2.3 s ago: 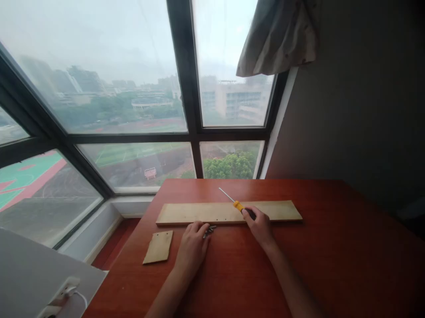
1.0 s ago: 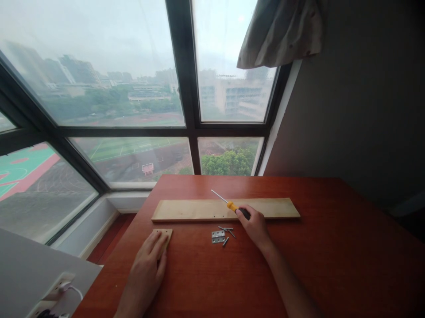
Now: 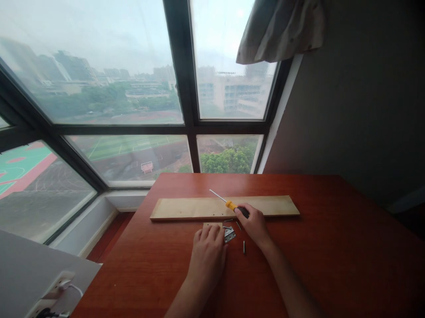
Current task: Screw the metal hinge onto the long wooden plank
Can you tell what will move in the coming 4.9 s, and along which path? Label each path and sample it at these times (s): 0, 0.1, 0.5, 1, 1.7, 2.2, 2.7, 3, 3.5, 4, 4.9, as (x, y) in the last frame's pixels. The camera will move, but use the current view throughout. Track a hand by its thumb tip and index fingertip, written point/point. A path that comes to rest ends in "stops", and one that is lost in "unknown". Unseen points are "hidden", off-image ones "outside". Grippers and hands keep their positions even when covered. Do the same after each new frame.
yellow and black screwdriver: (230, 205) (231, 205) (230, 205) (230, 204) (231, 204) (231, 204) (231, 205) (231, 204) (231, 205) (232, 205) (247, 195)
metal hinge: (229, 235) (231, 234) hidden hidden (219, 212) (217, 206) (221, 220) (220, 219) (220, 216) stops
silver screw: (244, 247) (235, 242) stops
left hand: (225, 244)/(227, 231) (229, 241)/(230, 235) (232, 238)/(233, 240) (224, 223)/(226, 224) (217, 216)/(219, 216) (214, 212)/(217, 205) (218, 221)/(223, 222) (219, 216)/(222, 218) (218, 214)/(221, 214) (218, 219)/(223, 218) (257, 230)/(258, 225)
right hand: (238, 209)/(236, 209) (237, 209)/(236, 209) (238, 209)/(236, 208) (238, 209)/(236, 208) (238, 209)/(236, 208) (238, 209)/(236, 208) (238, 209)/(237, 209) (238, 209)/(237, 209) (238, 209)/(236, 209) (239, 209)/(238, 208) (253, 199)/(252, 200)

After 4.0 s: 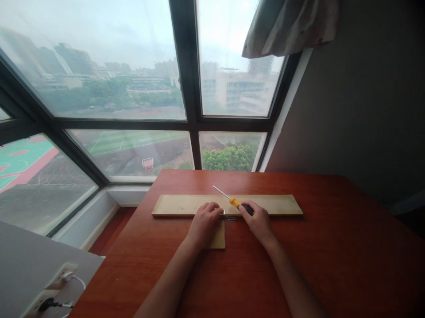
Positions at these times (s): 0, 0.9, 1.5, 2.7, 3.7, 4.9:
yellow and black screwdriver: (234, 202) (249, 193) (246, 195) (243, 196) stops
left hand: (219, 216)/(225, 216) (258, 228)/(260, 224) (246, 234)/(246, 236) (215, 210)/(219, 210) (216, 210)/(221, 210) (212, 213)/(222, 210)
right hand: (241, 207)/(240, 206) (256, 197)/(254, 199) (252, 200)/(251, 200) stops

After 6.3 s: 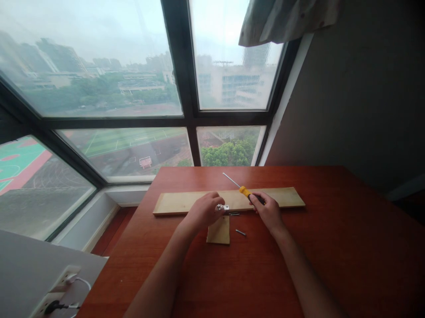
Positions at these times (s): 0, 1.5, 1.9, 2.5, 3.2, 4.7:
yellow and black screwdriver: (244, 191) (244, 190) (244, 191) (244, 191) (246, 185) (225, 193)
silver screw: (240, 232) hidden (225, 206) (222, 206) (219, 207) (217, 209)
left hand: (222, 210)/(223, 208) (233, 214)/(239, 214) (224, 207)/(228, 206) (226, 207)/(230, 205) (218, 214)/(222, 206) (223, 214)/(221, 205)
right hand: (251, 195)/(250, 196) (251, 195)/(250, 195) (251, 195)/(250, 196) (251, 195)/(250, 195) (259, 190)/(257, 185) (223, 181)/(230, 177)

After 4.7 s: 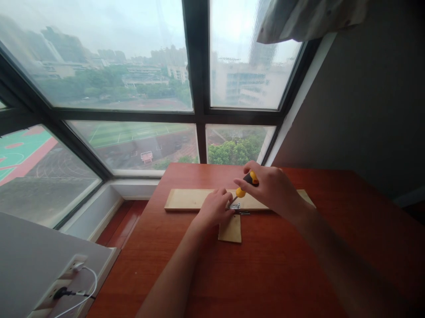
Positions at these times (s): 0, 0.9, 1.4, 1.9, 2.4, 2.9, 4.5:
left hand: (232, 211)/(231, 203) (232, 211)/(231, 204) (233, 214)/(230, 204) (229, 211)/(231, 201) (228, 215)/(229, 194) (226, 212)/(229, 195) unknown
right hand: (239, 179)/(245, 176) (230, 173)/(232, 166) (228, 174)/(235, 168) (231, 172)/(235, 165) (230, 175)/(237, 166) (231, 174)/(239, 165) (230, 178)/(235, 168)

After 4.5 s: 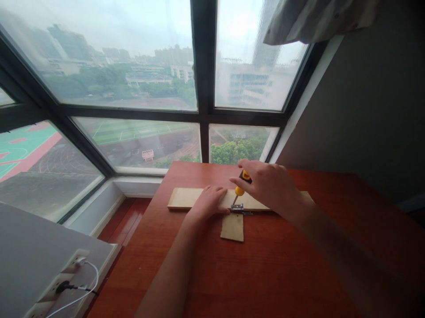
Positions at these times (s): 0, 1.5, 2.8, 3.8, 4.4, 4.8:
right hand: (235, 178)/(239, 168) (237, 169)/(240, 162) (236, 174)/(240, 169) stops

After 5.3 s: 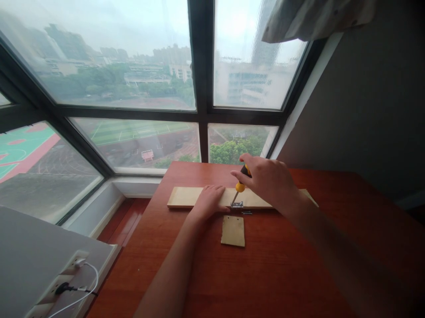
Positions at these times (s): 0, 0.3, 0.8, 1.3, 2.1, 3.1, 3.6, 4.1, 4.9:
right hand: (236, 172)/(242, 163) (240, 176)/(235, 165) (239, 178)/(235, 162) (237, 178)/(237, 165) (240, 180)/(237, 167) (238, 171)/(234, 160) (238, 176)/(234, 160) (236, 178)/(233, 163) (235, 180)/(234, 165)

